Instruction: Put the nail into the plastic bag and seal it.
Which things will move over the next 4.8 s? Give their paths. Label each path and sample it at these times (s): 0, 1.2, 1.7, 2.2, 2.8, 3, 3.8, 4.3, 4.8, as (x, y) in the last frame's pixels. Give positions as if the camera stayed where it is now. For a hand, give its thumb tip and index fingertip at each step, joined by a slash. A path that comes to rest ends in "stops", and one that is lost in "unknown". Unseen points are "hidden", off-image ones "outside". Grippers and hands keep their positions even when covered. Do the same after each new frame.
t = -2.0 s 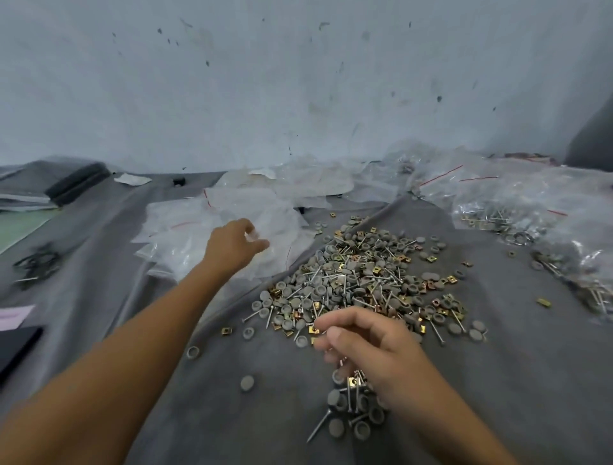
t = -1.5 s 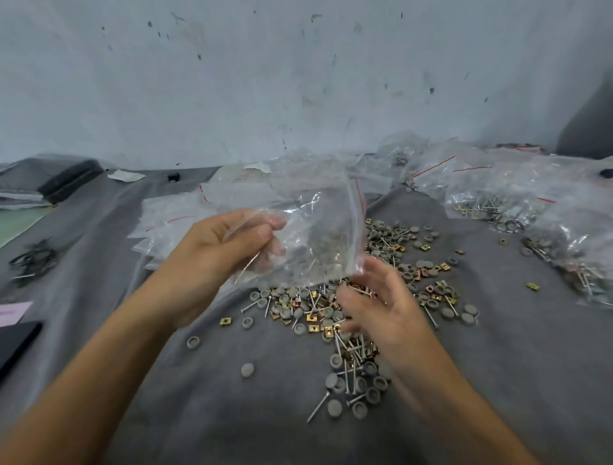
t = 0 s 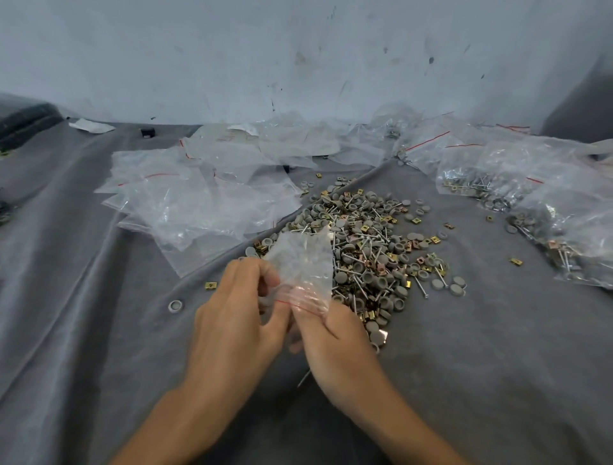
clear zip bag with red strip: (303, 268) (288, 260) (264, 280) (257, 277) (263, 284) (265, 283) (267, 285) (271, 283) (273, 286)
long silver nail: (304, 379) (304, 379) (304, 379) (304, 379) (304, 379) (310, 371) (292, 316) (287, 320) (289, 323)
left hand: (290, 294)/(277, 284) (251, 283)/(268, 257) (293, 312)/(293, 284) (284, 303)/(294, 283) (276, 298)/(298, 279) (278, 298)/(298, 279) stops
right hand: (293, 302)/(276, 311) (295, 307)/(287, 279) (373, 250)/(365, 244) (379, 255)/(380, 243) (309, 309)/(304, 302) (301, 376)/(303, 364) (310, 295)/(305, 279) (347, 268)/(352, 256) (368, 268)/(366, 270)

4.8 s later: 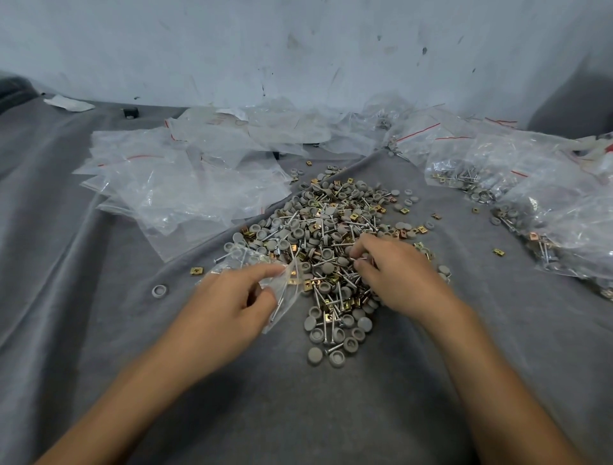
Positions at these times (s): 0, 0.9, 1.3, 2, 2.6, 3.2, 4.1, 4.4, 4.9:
clear zip bag with red strip: (261, 271) (264, 273) (265, 274) (268, 278) (270, 279) (270, 279) (272, 280) (274, 281) (278, 282)
right hand: (356, 256)/(354, 258) (309, 261)/(305, 263) (343, 265)/(341, 264) (336, 247)/(334, 257) (349, 270)/(352, 271) (355, 266)/(358, 272) (354, 271)/(353, 274) (349, 279)/(345, 272) (345, 274)/(345, 276)

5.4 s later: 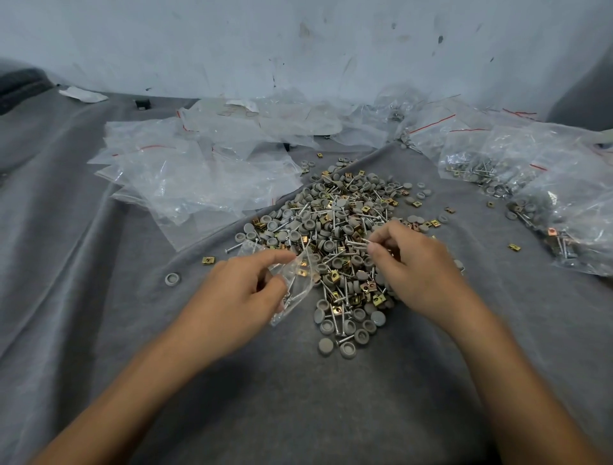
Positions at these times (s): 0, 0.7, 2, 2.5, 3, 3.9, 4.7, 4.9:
right hand: (369, 243)/(368, 250) (311, 282)/(310, 281) (347, 249)/(333, 245) (350, 262)/(344, 254) (338, 265)/(331, 262) (338, 291)/(328, 282) (326, 295)/(325, 278) (327, 295)/(335, 290)

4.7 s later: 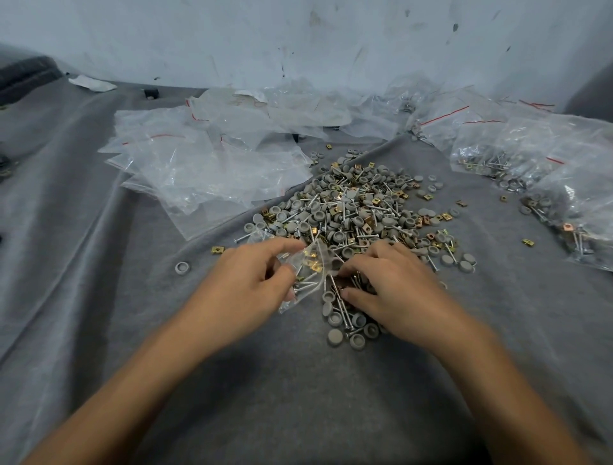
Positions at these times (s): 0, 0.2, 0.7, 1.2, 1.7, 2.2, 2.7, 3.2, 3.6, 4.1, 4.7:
right hand: (335, 286)/(335, 269) (336, 286)/(345, 282) (341, 262)/(335, 261) (339, 290)/(335, 287) (327, 302)/(327, 292) (336, 269)/(333, 259) (352, 314)/(351, 307) (348, 256)/(342, 246) (376, 308)/(375, 297) (359, 308)/(359, 290) (346, 306)/(334, 292)

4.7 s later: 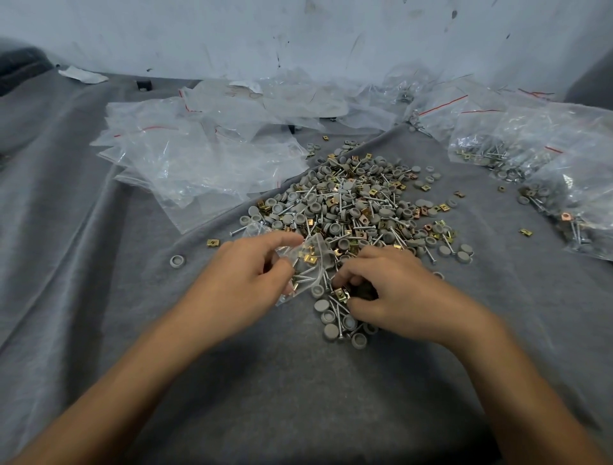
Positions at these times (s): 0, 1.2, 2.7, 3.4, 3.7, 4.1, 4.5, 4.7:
clear zip bag with red strip: (301, 264) (298, 260) (276, 238) (268, 236) (278, 250) (269, 238) (182, 219) (173, 218)
left hand: (289, 256)/(308, 235) (283, 251)/(304, 231) (261, 234)/(283, 212) (255, 235)/(276, 217) (271, 246)/(293, 225) (243, 223)/(272, 218) (148, 212)/(152, 202) (124, 208)/(117, 207)
right hand: (342, 298)/(330, 283) (353, 272)/(343, 258) (300, 257)/(300, 249) (318, 223)/(321, 226) (309, 236)/(310, 238) (324, 268)/(313, 270) (308, 293)/(308, 293) (307, 288)/(306, 285)

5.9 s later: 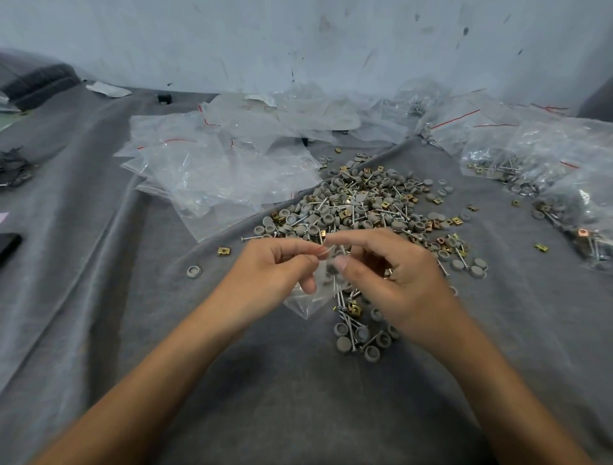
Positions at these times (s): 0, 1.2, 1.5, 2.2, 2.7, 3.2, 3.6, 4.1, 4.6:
clear zip bag with red strip: (308, 283) (305, 262) (306, 263) (312, 279) (316, 273) (308, 264) (309, 265) (310, 266) (315, 273)
flat grey plastic cap: (344, 343) (335, 320) hidden hidden hidden hidden hidden hidden hidden
left hand: (313, 256)/(330, 252) (294, 242)/(310, 237) (296, 245)/(313, 240) (312, 259)/(329, 254) (306, 254)/(324, 247) (293, 246)/(308, 239) (293, 246)/(309, 238) (295, 248)/(311, 242) (303, 257)/(321, 248)
right hand: (339, 259)/(328, 237) (328, 321)/(335, 318) (350, 266)/(347, 277) (352, 251)/(336, 241) (349, 256)/(346, 255) (354, 338)/(359, 313) (361, 357)/(352, 320) (359, 333)/(351, 319) (362, 289)/(358, 283)

